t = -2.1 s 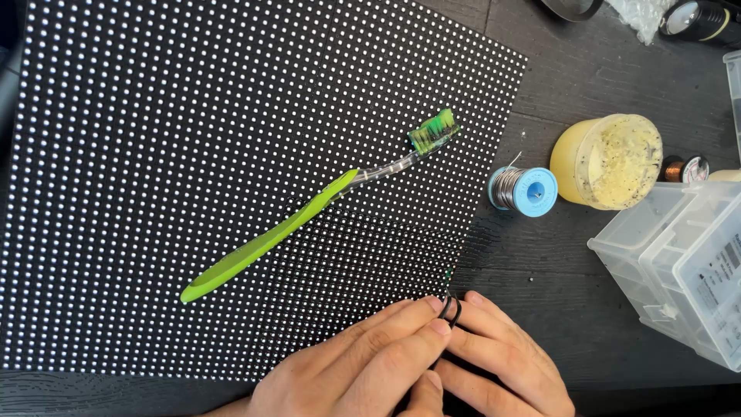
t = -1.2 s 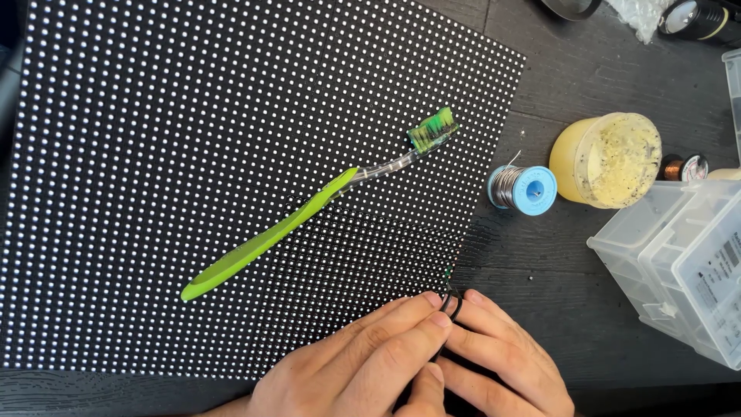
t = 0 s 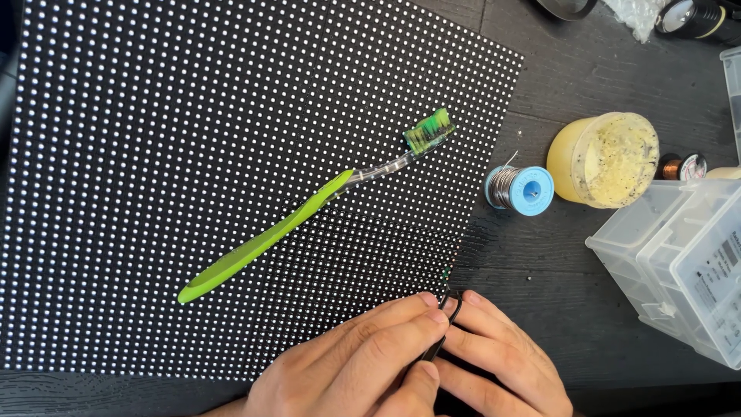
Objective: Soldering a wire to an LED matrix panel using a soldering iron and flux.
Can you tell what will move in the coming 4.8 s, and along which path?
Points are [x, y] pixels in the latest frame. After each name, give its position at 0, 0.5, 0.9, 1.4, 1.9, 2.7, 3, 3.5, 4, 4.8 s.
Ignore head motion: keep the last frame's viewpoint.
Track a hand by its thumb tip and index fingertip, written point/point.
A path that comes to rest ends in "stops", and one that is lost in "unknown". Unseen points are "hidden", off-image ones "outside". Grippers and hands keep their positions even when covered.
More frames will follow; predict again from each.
black curved tweezers: [439, 343] [474, 410] [448, 401] [433, 351] [438, 313] [440, 309] [440, 311] [440, 311] [440, 312] [447, 354]
left hand: [414, 342]/[437, 309] outside/[453, 403] outside [422, 380]/[423, 369] [438, 368]/[437, 318] [434, 359]/[429, 316] [426, 362]/[427, 318] [431, 356]/[427, 313] [429, 361]/[429, 316] [435, 385]/[437, 348]
right hand: [451, 395]/[422, 360] [481, 395]/[463, 345] [488, 398]/[463, 374] [438, 397]/[421, 374] [450, 388]/[422, 358] [442, 388]/[418, 367] [439, 390]/[419, 367] [441, 389]/[420, 369] [442, 393]/[419, 369] [465, 393]/[497, 336]

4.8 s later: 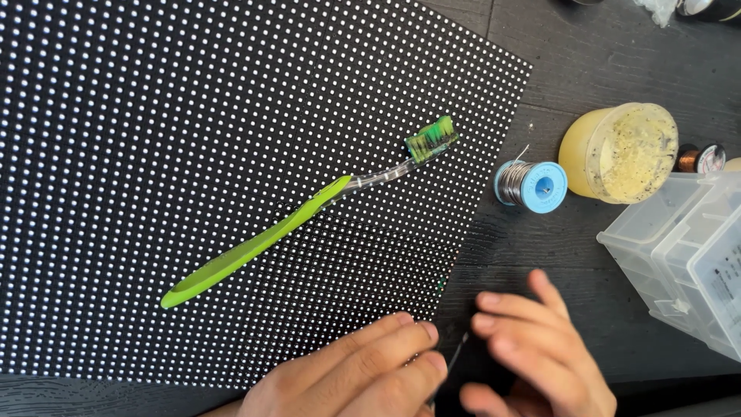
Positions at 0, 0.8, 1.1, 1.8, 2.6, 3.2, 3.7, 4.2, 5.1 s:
black curved tweezers: [449, 365] [441, 362] [439, 349] [444, 341] stops
left hand: [437, 398]/[439, 359] [449, 343]/[460, 350] [442, 330]/[444, 313] [415, 337]/[443, 311] stops
right hand: [468, 399]/[502, 342] [467, 410]/[450, 385] [456, 392]/[447, 358] [448, 393]/[436, 357] [447, 394]/[435, 362] [447, 399]/[436, 364] [451, 398]/[436, 361] [449, 395]/[437, 361] [444, 395]/[436, 361]

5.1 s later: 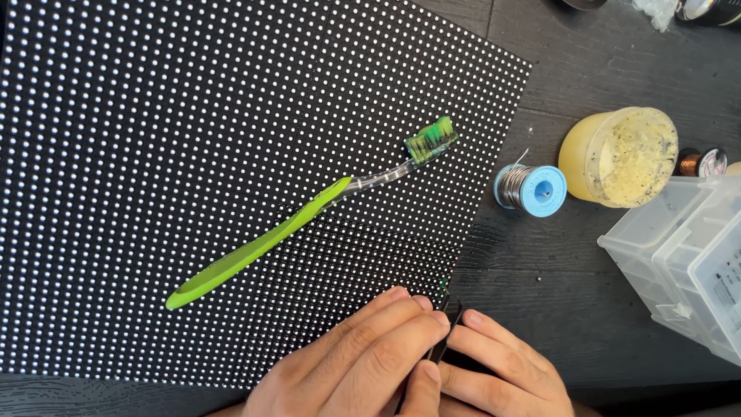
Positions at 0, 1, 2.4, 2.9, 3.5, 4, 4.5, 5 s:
black curved tweezers: [440, 345] outside outside hidden outside outside hidden hidden
round tub of yellow flux: [618, 158] [618, 158] [618, 158] [646, 178] outside hidden hidden hidden
left hand: [413, 342]/[440, 312] outside outside unknown
right hand: [444, 400]/[435, 365] outside/[465, 386] unknown

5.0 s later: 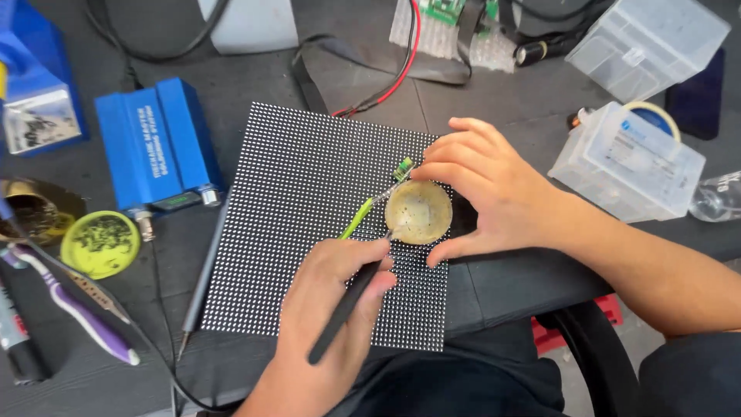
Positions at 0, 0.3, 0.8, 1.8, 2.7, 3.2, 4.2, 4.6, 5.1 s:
black curved tweezers: [353, 295] [396, 283] [410, 232] [412, 222] [413, 224] [411, 236] [467, 253] stops
round tub of yellow flux: [418, 212] [424, 205] [416, 192] [414, 202] [416, 206] [427, 195] [428, 173] stops
left hand: [383, 282]/[383, 245] [414, 270]/[415, 246] [409, 258]/[413, 249] [411, 236]/[417, 238] [410, 242]/[416, 240] [409, 256]/[405, 250] [468, 267]/[471, 269] stops
right hand: [428, 271]/[417, 174] [432, 253]/[423, 197] [432, 234]/[424, 197] [425, 230]/[415, 207] [427, 230]/[414, 205] [426, 232]/[427, 169] [517, 245]/[501, 236] [509, 261]/[510, 249] [500, 268]/[506, 257]

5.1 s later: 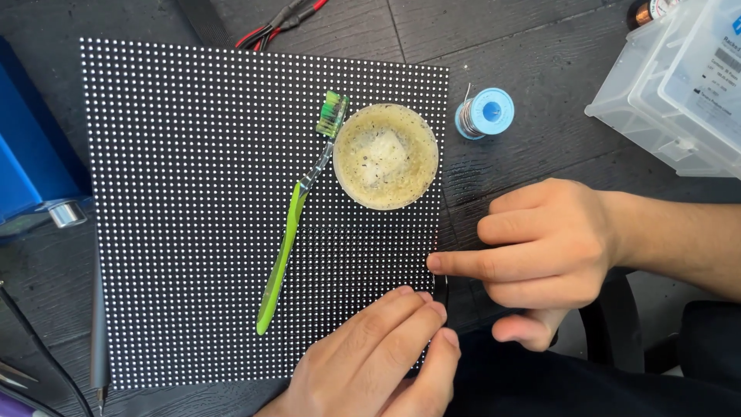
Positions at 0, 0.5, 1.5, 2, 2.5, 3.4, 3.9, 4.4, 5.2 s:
black curved tweezers: [443, 303] [436, 323] [361, 327] [365, 325] [368, 341] [421, 312] [419, 307] [423, 306] [421, 318]
round tub of yellow flux: [386, 156] [386, 156] [366, 245] [367, 242] [381, 225] [397, 151] stops
left hand: [444, 331]/[451, 337] [428, 362]/[434, 353] [368, 367]/[375, 345] [368, 377]/[380, 334] [373, 405]/[356, 395] [427, 352]/[423, 353] [426, 344]/[434, 352] [426, 345]/[436, 357] [431, 353]/[439, 360]
right hand: [504, 331]/[514, 283] [468, 251]/[471, 203] [393, 267]/[384, 240] [392, 266]/[383, 240] [395, 268]/[397, 199] [483, 307]/[477, 266] [479, 326]/[479, 285] [472, 324]/[472, 286] [474, 326]/[499, 287]

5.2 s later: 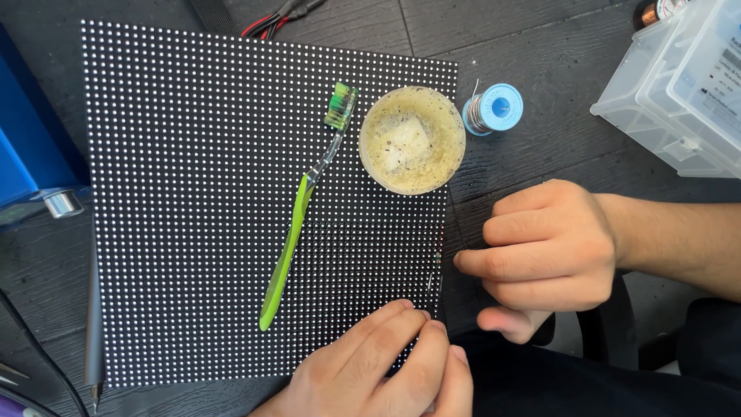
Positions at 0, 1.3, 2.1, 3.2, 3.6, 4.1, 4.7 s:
black curved tweezers: [434, 310] [450, 305] [391, 361] [405, 359] [401, 379] [439, 325] [439, 298]
round tub of yellow flux: [412, 140] [412, 140] [410, 232] [417, 236] [412, 185] [411, 147] [411, 147]
left hand: [444, 346]/[453, 352] [460, 328]/[457, 334] [391, 396]/[396, 371] [399, 399]/[406, 378] outside [459, 373]/[463, 375] [461, 343]/[470, 344]
right hand: [490, 318]/[512, 280] [500, 266]/[481, 231] [449, 282]/[449, 235] [463, 280]/[461, 242] [430, 244]/[439, 145] [438, 206]/[445, 128] [509, 316]/[518, 282]

